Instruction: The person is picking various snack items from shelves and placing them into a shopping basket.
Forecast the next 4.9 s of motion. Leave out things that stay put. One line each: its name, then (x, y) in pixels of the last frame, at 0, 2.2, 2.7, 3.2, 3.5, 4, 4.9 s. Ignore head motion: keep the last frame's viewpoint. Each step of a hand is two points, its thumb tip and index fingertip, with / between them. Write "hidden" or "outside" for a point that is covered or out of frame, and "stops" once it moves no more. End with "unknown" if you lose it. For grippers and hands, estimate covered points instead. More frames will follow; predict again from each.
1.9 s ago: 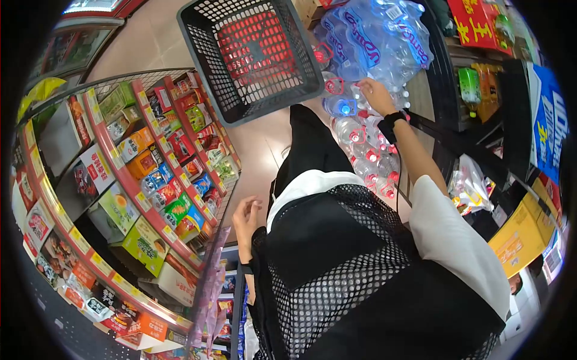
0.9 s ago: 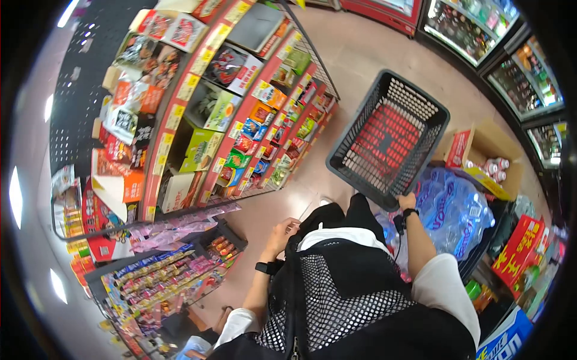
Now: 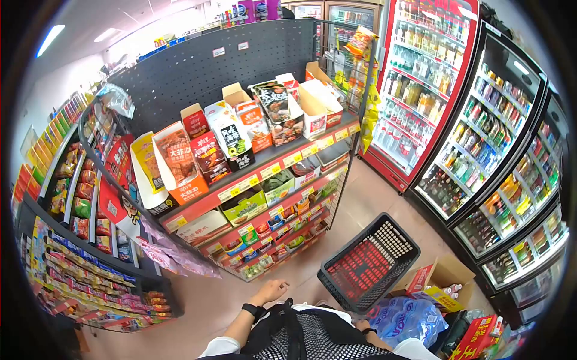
gold snack pouch: hidden hidden hidden hidden hidden (321, 86) (256, 220)
right hand: (352, 326)/(355, 321) (330, 79)/(328, 72) (325, 91)/(320, 88) (326, 110)/(313, 101) (325, 110)/(315, 104) (322, 90)/(314, 77) (262, 232)/(247, 205)

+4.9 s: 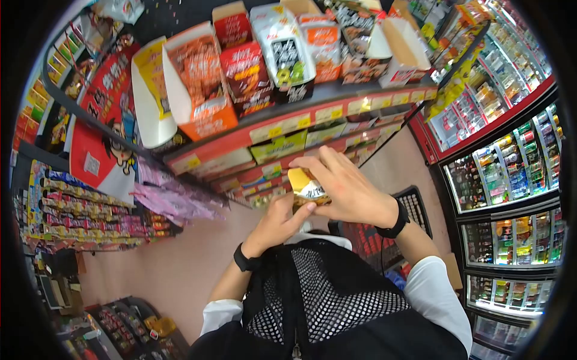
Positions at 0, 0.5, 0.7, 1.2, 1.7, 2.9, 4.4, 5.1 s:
gold snack pouch: (307, 187) (272, 238) (279, 235) (371, 222) (366, 231) (346, 217) stops
left hand: (313, 205)/(308, 199) (265, 236)/(270, 230) (271, 232)/(275, 222) (318, 237)/(322, 229) (349, 229)/(346, 227) (317, 243)/(318, 235) (307, 216)/(305, 204) (307, 221)/(302, 209)
right hand: (312, 205)/(300, 165) (273, 222)/(276, 203) (282, 239)/(286, 228) (378, 230)/(379, 229) (376, 231)/(374, 233) (359, 244)/(358, 246) (403, 57)/(392, 44) (408, 59)/(398, 46)

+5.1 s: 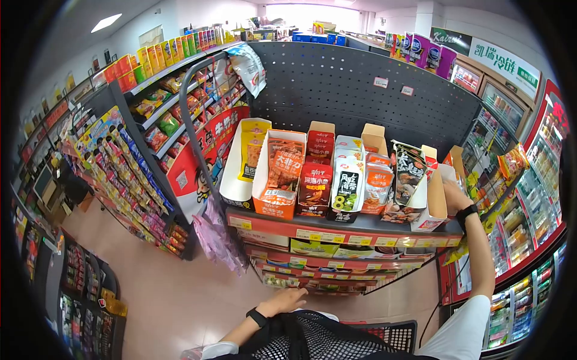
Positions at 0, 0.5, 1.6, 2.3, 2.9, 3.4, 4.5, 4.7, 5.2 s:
gold snack pouch with red bottom: hidden (475, 178) (317, 306) (363, 330) (362, 320) (356, 325) stops
left hand: (304, 303)/(305, 293) (290, 295)/(292, 286) (324, 303)/(330, 293) (342, 323)/(345, 318) (335, 326)/(337, 322) (312, 320)/(318, 314) (271, 308)/(277, 300) (276, 301)/(280, 294) (300, 300)/(304, 292)
right hand: (438, 202)/(434, 189) (472, 185)/(490, 160) (338, 310)/(338, 312) (372, 334)/(369, 335) (363, 325)/(363, 326) (341, 352)/(343, 352) (453, 200)/(453, 187) (447, 189)/(443, 178) (434, 191)/(432, 183)

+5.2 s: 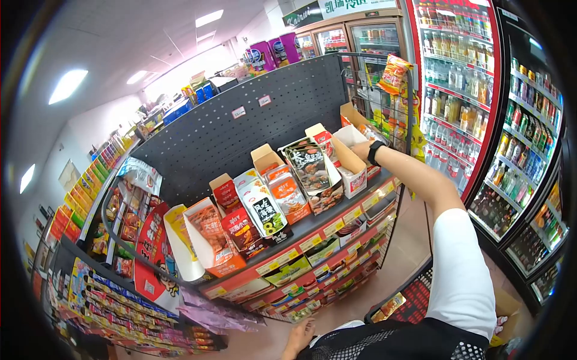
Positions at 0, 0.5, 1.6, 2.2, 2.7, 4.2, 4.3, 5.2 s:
gold snack pouch: hidden hidden (365, 261) (350, 331) (367, 315) (400, 294) stops
left hand: (314, 327)/(313, 319) (316, 320)/(315, 312) (303, 324)/(306, 318) (318, 345)/(322, 339) (364, 319)/(366, 316) (354, 329)/(355, 323) (344, 333)/(346, 326) (297, 345)/(299, 338)
right hand: (359, 164)/(354, 158) (370, 172)/(358, 161) (330, 288)/(327, 263) (331, 335)/(337, 326) (385, 316)/(383, 317) (402, 327)/(401, 330) (397, 331)/(396, 334) (397, 271)/(403, 264)

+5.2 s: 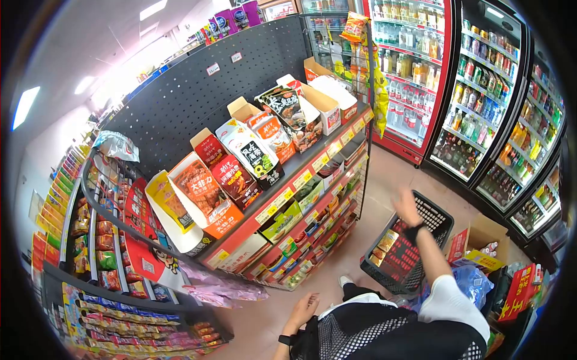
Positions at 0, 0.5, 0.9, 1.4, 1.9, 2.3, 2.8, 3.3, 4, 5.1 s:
red and white snack packet: hidden (300, 82) (305, 81) (318, 61) (335, 219) (336, 274) (410, 235) (400, 229) (395, 231) (395, 231)
left hand: (318, 300)/(318, 293) (318, 267)/(315, 261) (319, 259)/(316, 253) (315, 272)/(313, 266) (318, 280)/(321, 273) (344, 283)/(345, 281) (382, 261)/(381, 261) (373, 293)/(372, 298) (363, 299)/(361, 299) (328, 322)/(330, 314)
right hand: (391, 199)/(395, 191) (311, 79)/(305, 75) (315, 83)/(309, 77) (330, 58)/(329, 51) (345, 205)/(337, 194) (357, 268)/(353, 261) (415, 236)/(417, 238) (404, 227)/(404, 231) (400, 261)/(400, 264) (412, 236)/(411, 233)

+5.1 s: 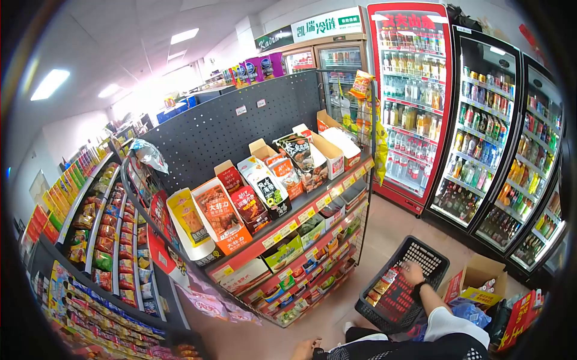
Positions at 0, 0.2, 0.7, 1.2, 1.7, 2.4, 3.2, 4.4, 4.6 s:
red and white snack packet: hidden hidden (311, 134) (318, 135) (309, 237) (351, 297) (406, 266) (396, 264) (396, 264)
left hand: (317, 346)/(320, 338) (319, 332)/(320, 327) (304, 313)/(300, 308) (302, 313)/(299, 309) (298, 311)/(297, 304) (355, 301)/(351, 301) (364, 300)/(364, 300) (360, 312)/(359, 313) (349, 324)/(348, 323)
right hand: (403, 270)/(402, 267) (391, 189)/(390, 183) (318, 130)/(311, 125) (323, 126)/(323, 123) (318, 221)/(314, 217) (365, 290)/(363, 286) (410, 263)/(412, 265) (397, 309)/(398, 311) (393, 321)/(394, 321)

